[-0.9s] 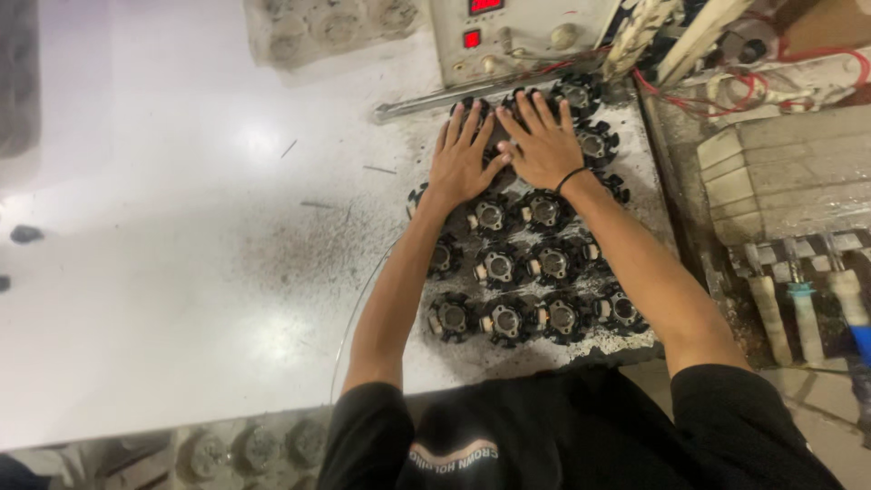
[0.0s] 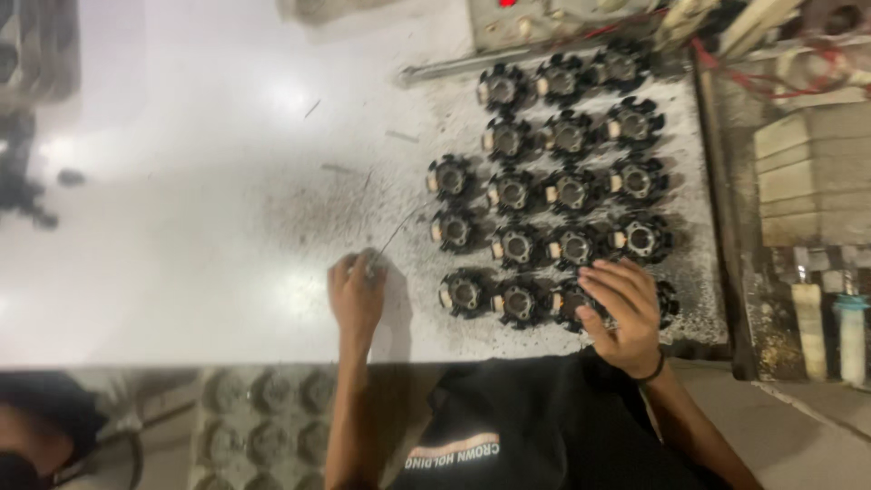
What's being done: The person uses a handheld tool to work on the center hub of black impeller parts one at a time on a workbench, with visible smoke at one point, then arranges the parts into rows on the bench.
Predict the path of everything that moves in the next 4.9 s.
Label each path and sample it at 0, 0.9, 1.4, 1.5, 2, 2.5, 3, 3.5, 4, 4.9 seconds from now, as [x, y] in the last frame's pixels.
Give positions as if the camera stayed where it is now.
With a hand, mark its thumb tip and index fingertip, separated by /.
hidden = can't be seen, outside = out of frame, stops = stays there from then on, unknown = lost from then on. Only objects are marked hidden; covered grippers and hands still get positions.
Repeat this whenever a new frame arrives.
blue-handled soldering iron: hidden outside outside outside outside [721, 389] [733, 368] [734, 444] [727, 437] [741, 359]
thin silver solder wire: [385, 245] [422, 324] [516, 367] [537, 376] [648, 427] [662, 408] [675, 390] [609, 329] [619, 334] hidden
left hand: [375, 269]/[364, 253] [384, 268]/[388, 270] [523, 341]/[534, 337] [546, 342]/[564, 339] [620, 403]/[653, 410] [709, 389]/[725, 388] [690, 383]/[711, 377] [593, 334]/[611, 319] [605, 342]/[620, 326] [593, 277]/[611, 264]
right hand: [576, 302]/[580, 279] [763, 319]/[787, 313] outside outside outside [703, 397]/[734, 393] [759, 403]/[732, 344] [715, 451]/[721, 433] [691, 426]/[708, 413] [722, 355]/[727, 342]

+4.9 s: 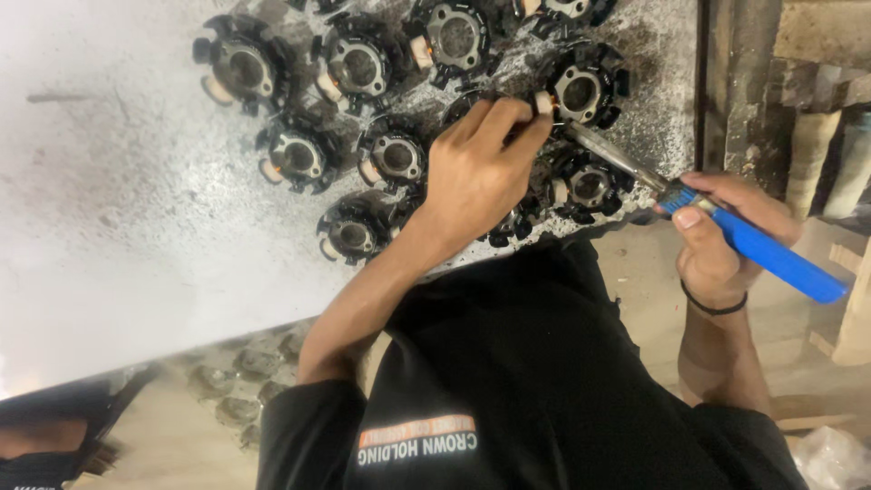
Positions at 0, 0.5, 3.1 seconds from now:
blue-handled soldering iron: [705, 214] [750, 181] outside
left hand: [521, 140]/[542, 119] [514, 155]/[551, 134] outside
right hand: [682, 209]/[691, 184] [733, 175]/[729, 143] outside

